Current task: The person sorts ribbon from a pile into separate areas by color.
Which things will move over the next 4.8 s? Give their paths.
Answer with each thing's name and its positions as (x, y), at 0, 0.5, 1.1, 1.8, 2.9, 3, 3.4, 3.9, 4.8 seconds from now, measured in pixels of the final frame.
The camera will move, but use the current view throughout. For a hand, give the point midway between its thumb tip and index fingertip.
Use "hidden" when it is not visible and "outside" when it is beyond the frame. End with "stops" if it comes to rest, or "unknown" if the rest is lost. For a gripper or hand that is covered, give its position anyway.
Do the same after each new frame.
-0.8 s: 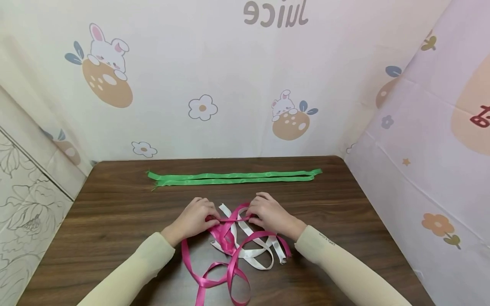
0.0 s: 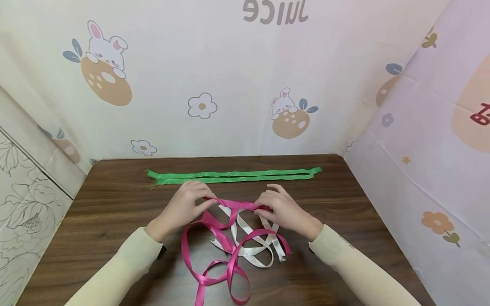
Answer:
pink satin ribbon: (240, 206) (243, 200) (242, 192) (240, 188) stops
left hand: (224, 205) (208, 193) (191, 187) (181, 186) (165, 189) (165, 189) (169, 192) (173, 192) (167, 191)
right hand: (262, 214) (275, 208) (285, 202) (295, 193) (316, 188) (317, 187) (316, 184) (312, 186) (317, 186)

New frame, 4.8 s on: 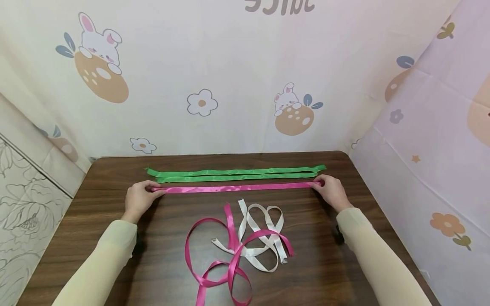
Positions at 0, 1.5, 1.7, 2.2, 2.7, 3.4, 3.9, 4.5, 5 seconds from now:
pink satin ribbon: (187, 251) (187, 251) (187, 251) (187, 251) (187, 251) (187, 251) (185, 253) (179, 257) (177, 261)
pink satin ribbon: (230, 275) (230, 275) (230, 275) (230, 275) (230, 275) (230, 275) (230, 275) (229, 280) (229, 285)
bunch of white ribbons: (260, 239) (260, 239) (260, 239) (260, 239) (260, 239) (260, 243) (265, 247) (268, 254) (270, 258)
left hand: (167, 190) (183, 193) (189, 199) (195, 211) (200, 219) (201, 225) (202, 231) (198, 237) (198, 242)
right hand: (321, 185) (301, 185) (289, 193) (267, 206) (258, 214) (254, 227) (260, 237) (268, 249) (271, 256)

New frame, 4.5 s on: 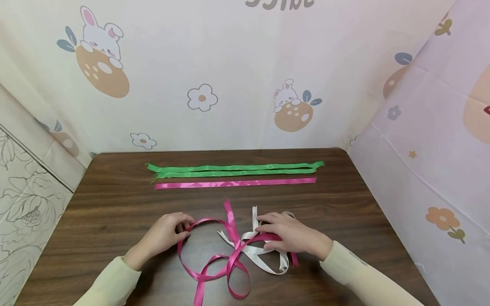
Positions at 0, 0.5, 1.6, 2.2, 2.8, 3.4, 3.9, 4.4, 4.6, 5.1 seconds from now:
pink satin ribbon: (179, 250) (177, 254) (189, 231) (200, 222) (207, 218) (207, 210) (215, 196) (222, 190) (226, 188) (235, 184)
pink satin ribbon: (228, 272) (228, 275) (213, 265) stops
left hand: (198, 231) (198, 236) (208, 210) (218, 197) (227, 195) (224, 199) (216, 200) (205, 197) (201, 195) (186, 192)
right hand: (266, 243) (269, 250) (240, 222) (235, 206) (234, 198) (252, 190) (272, 184) (295, 177) (302, 175) (320, 174)

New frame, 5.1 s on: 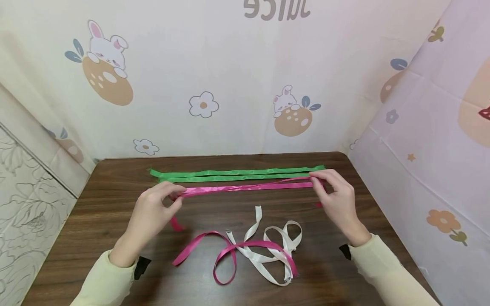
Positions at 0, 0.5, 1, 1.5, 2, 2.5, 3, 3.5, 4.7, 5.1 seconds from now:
left hand: (188, 196) (183, 194) (172, 195) (166, 193) (161, 193) (159, 195) (161, 195) stops
right hand: (319, 177) (328, 176) (330, 178) (333, 181) (335, 184) (336, 185) (331, 187) (326, 189) stops

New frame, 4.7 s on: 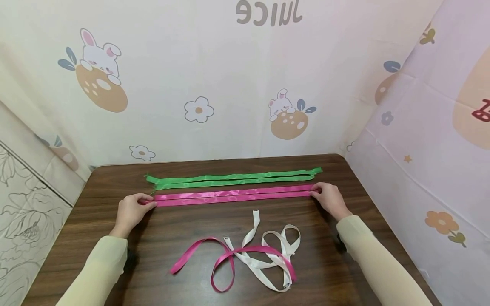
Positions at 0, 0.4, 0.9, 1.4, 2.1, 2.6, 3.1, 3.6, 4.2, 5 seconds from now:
left hand: (160, 204) (160, 203) (158, 202) (150, 201) (160, 193) (180, 202) (195, 215) (207, 227) (221, 244) (231, 263)
right hand: (319, 192) (322, 192) (324, 191) (328, 184) (318, 183) (304, 189) (285, 208) (279, 227) (279, 243) (280, 255)

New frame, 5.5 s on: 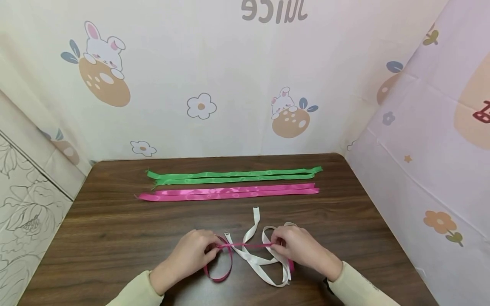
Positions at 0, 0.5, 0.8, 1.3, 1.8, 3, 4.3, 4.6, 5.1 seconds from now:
pink satin ribbon: (214, 252) (212, 239) (214, 233) (216, 224) (219, 217) (234, 206) stops
left hand: (227, 250) (220, 240) (217, 236) (207, 229) (192, 225) (165, 214) (154, 207) stops
right hand: (281, 248) (281, 240) (286, 231) (296, 218) (309, 209) (332, 200) (337, 197) (335, 198) (332, 198)

